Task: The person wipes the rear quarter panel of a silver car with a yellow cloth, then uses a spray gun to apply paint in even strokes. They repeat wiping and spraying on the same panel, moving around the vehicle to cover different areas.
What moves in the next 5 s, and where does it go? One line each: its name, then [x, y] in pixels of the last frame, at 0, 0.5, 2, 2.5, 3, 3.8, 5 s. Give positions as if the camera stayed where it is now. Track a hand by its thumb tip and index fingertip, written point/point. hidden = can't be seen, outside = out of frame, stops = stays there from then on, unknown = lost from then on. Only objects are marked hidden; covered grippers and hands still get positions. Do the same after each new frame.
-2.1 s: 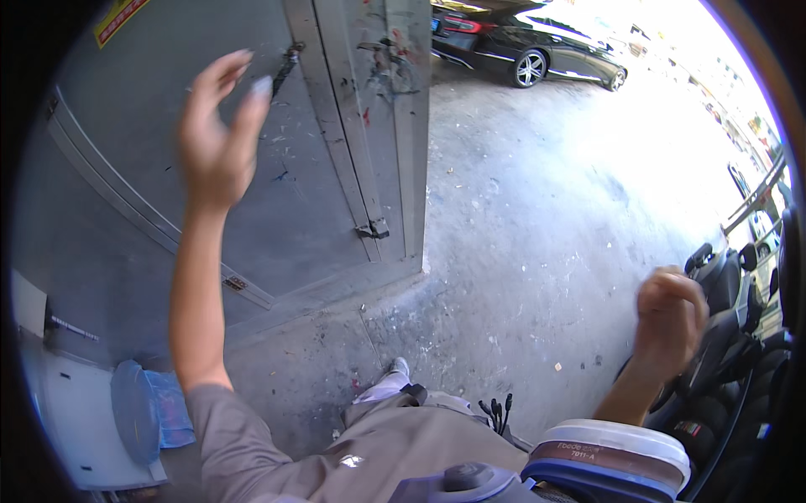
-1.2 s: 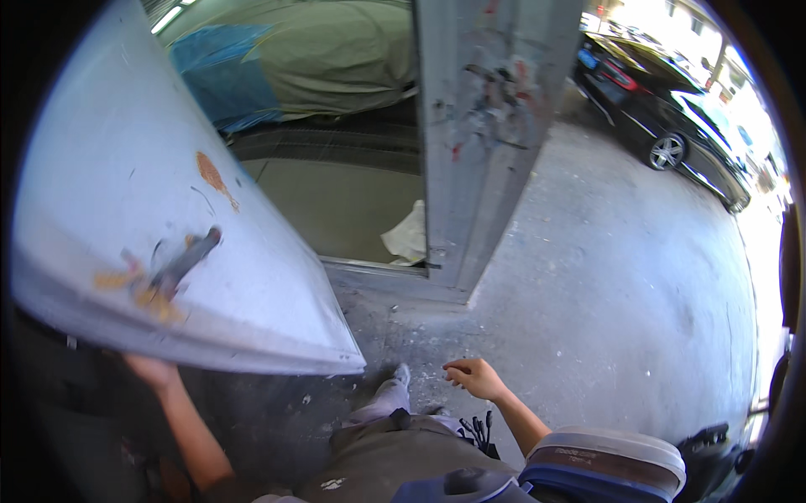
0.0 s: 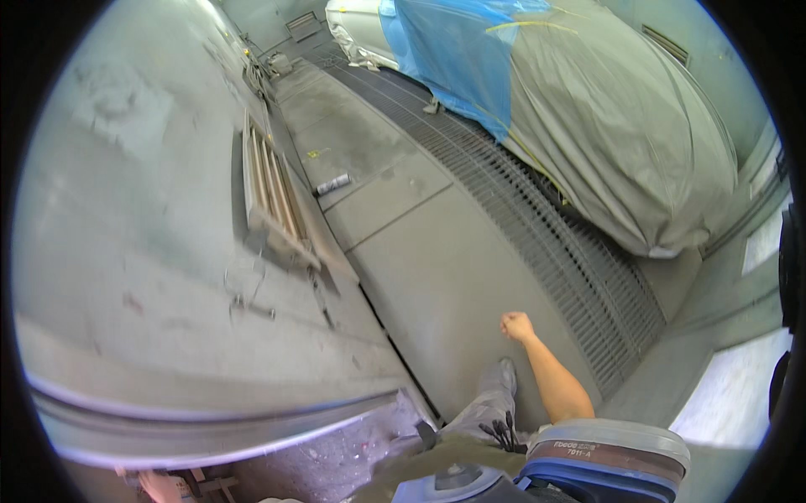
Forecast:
gray metal booth door: [132, 484] [376, 450] hidden hidden hidden hidden hidden
left hand: [153, 460]/[147, 461] [336, 428]/[325, 426] outside [321, 20]/[320, 17] [299, 63]/[297, 67] [286, 57]/[285, 60] [278, 60]/[277, 63]
right hand: [503, 319]/[501, 326] [499, 303]/[500, 307] [413, 81]/[418, 85] [382, 79]/[387, 81] [340, 48]/[342, 50] [323, 42]/[323, 44] [271, 36]/[271, 37]

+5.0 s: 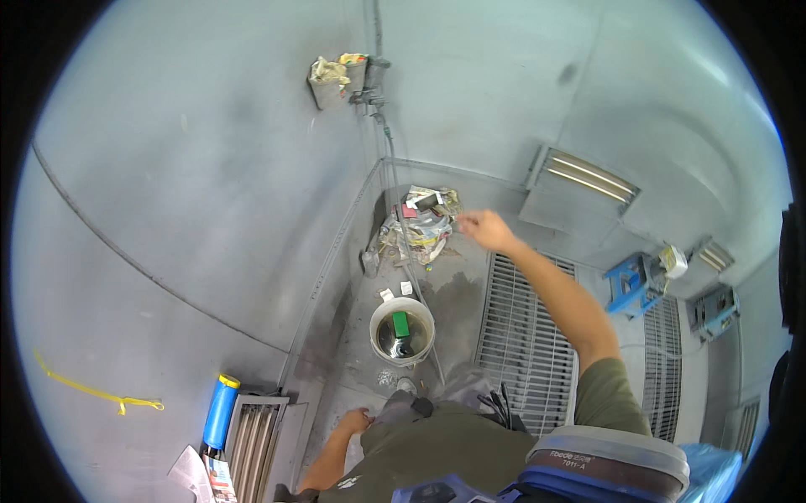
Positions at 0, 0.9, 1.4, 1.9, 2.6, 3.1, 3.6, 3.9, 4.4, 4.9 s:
yellow wiping cloth: [354, 59] [348, 37] [423, 263] outside outside outside hidden hidden hidden hidden
left hand: [375, 420]/[368, 411] [475, 392]/[473, 397] [449, 294]/[372, 327] outside outside outside outside unknown
right hand: [465, 224]/[461, 219] [350, 32]/[343, 32] [408, 224]/[390, 231] outside outside outside outside unknown

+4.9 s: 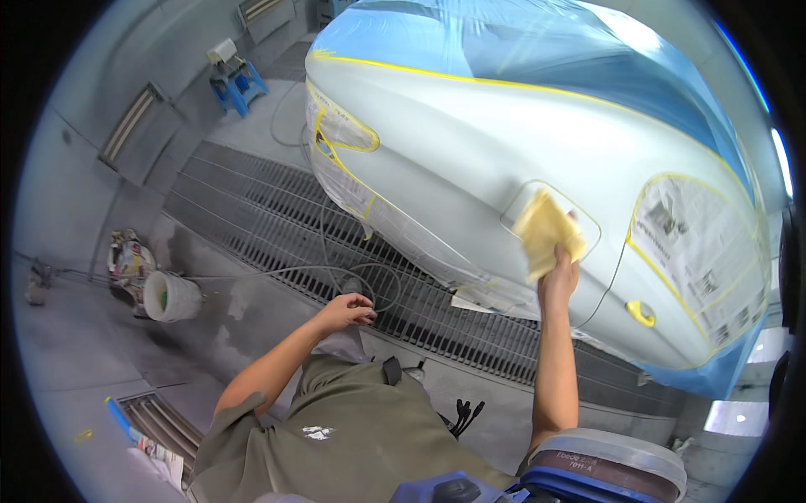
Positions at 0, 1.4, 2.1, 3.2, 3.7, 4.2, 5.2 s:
yellow wiping cloth: [548, 233] [319, 71] [393, 127] [433, 99] [520, 120] [709, 160] [592, 220]
left hand: [369, 308]/[372, 306] [331, 332]/[334, 332] [323, 332]/[326, 333] [299, 287]/[301, 291] [312, 285]/[311, 285] [375, 295]/[371, 297] [364, 323]/[363, 326]
right hand: [553, 242]/[558, 220] [328, 96]/[314, 72] [397, 154]/[378, 126] [406, 119]/[438, 81] [521, 133]/[529, 105] [699, 147]/[713, 149] [560, 214]/[592, 203]

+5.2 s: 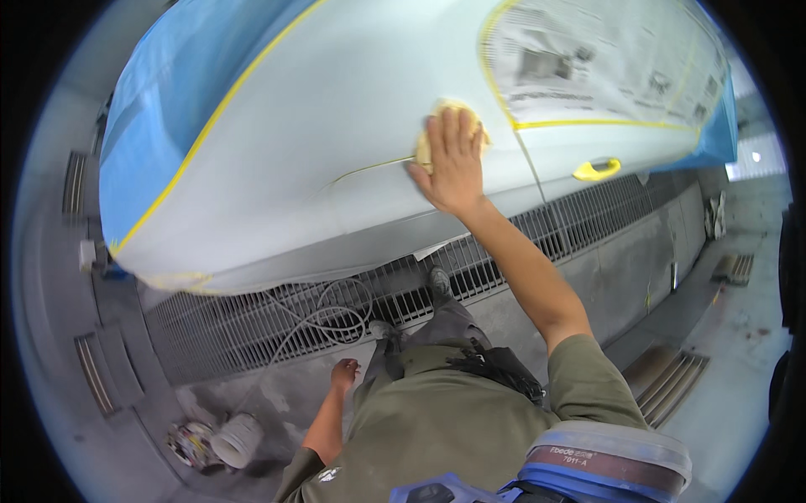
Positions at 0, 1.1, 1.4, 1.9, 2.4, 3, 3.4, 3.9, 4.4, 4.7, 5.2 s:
yellow wiping cloth: [450, 136] [232, 218] [503, 169] [284, 214] [306, 226] [272, 239] [242, 262] [315, 258] [372, 212] [354, 213] [479, 173]
left hand: [354, 361]/[356, 362] [399, 391]/[400, 387] [465, 384]/[467, 380] [454, 373]/[456, 369] [475, 364]/[479, 361] [478, 360]/[480, 357] [475, 361]/[478, 357] [481, 350]/[483, 348] [500, 336]/[502, 333] [526, 328]/[526, 325] [548, 326]/[549, 322]
right hand: [408, 164]/[432, 118] [262, 243]/[229, 237] [512, 195]/[481, 182] [313, 227]/[279, 238] [328, 235]/[301, 242] [297, 251]/[267, 246] [266, 274]/[238, 270] [335, 267]/[308, 271] [407, 228]/[363, 228] [389, 226]/[347, 233] [511, 189]/[470, 188]

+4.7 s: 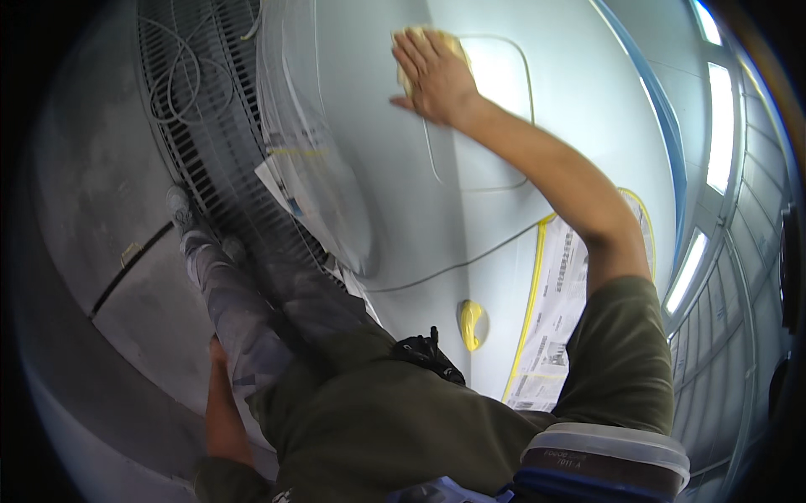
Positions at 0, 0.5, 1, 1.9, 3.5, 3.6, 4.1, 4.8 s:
yellow wiping cloth: [428, 63] [451, 203] [400, 168] [422, 249] [400, 338] [401, 339] [405, 344] [403, 315]
left hand: [221, 333]/[223, 332] [237, 359]/[240, 358] [272, 395]/[276, 394] [268, 386]/[272, 384] [333, 461]/[333, 461] [333, 462]/[333, 462] [342, 460]/[340, 458] [347, 449]/[347, 444]
right hand: [397, 102]/[399, 52] [431, 244]/[429, 196] [380, 205]/[371, 161] [417, 276]/[400, 249] [401, 350]/[393, 337] [403, 353]/[395, 340] [407, 352]/[402, 344] [404, 334]/[400, 326]

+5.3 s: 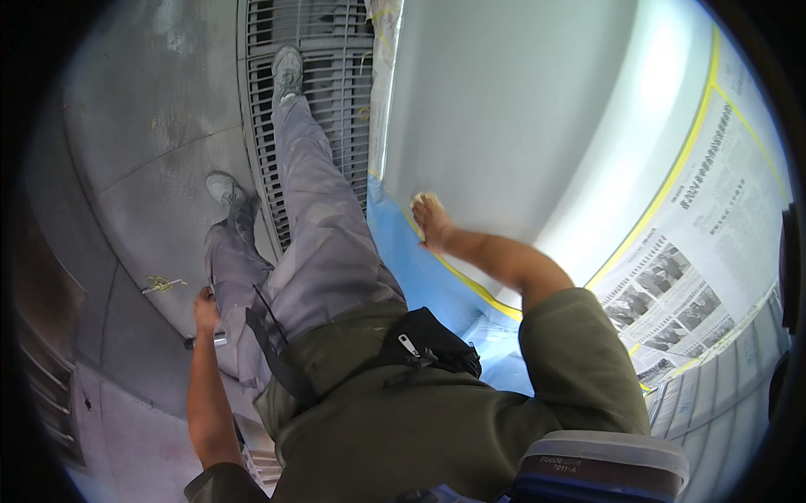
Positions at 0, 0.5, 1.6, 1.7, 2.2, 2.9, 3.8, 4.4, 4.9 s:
yellow wiping cloth: [427, 213] [443, 202] [564, 91] [557, 111] [566, 96] hidden hidden hidden [647, 114]
left hand: [210, 295]/[213, 287] [204, 273]/[205, 268] [205, 252]/[206, 247] [207, 249]/[208, 245] [218, 239]/[220, 239] [234, 243]/[235, 238] [225, 216]/[226, 219] [224, 217]/[222, 217] [182, 210]/[181, 214]
right hand: [422, 230]/[416, 202] [431, 230]/[431, 189] [525, 112]/[542, 69] [515, 146]/[533, 100] [523, 122]/[544, 74] unknown

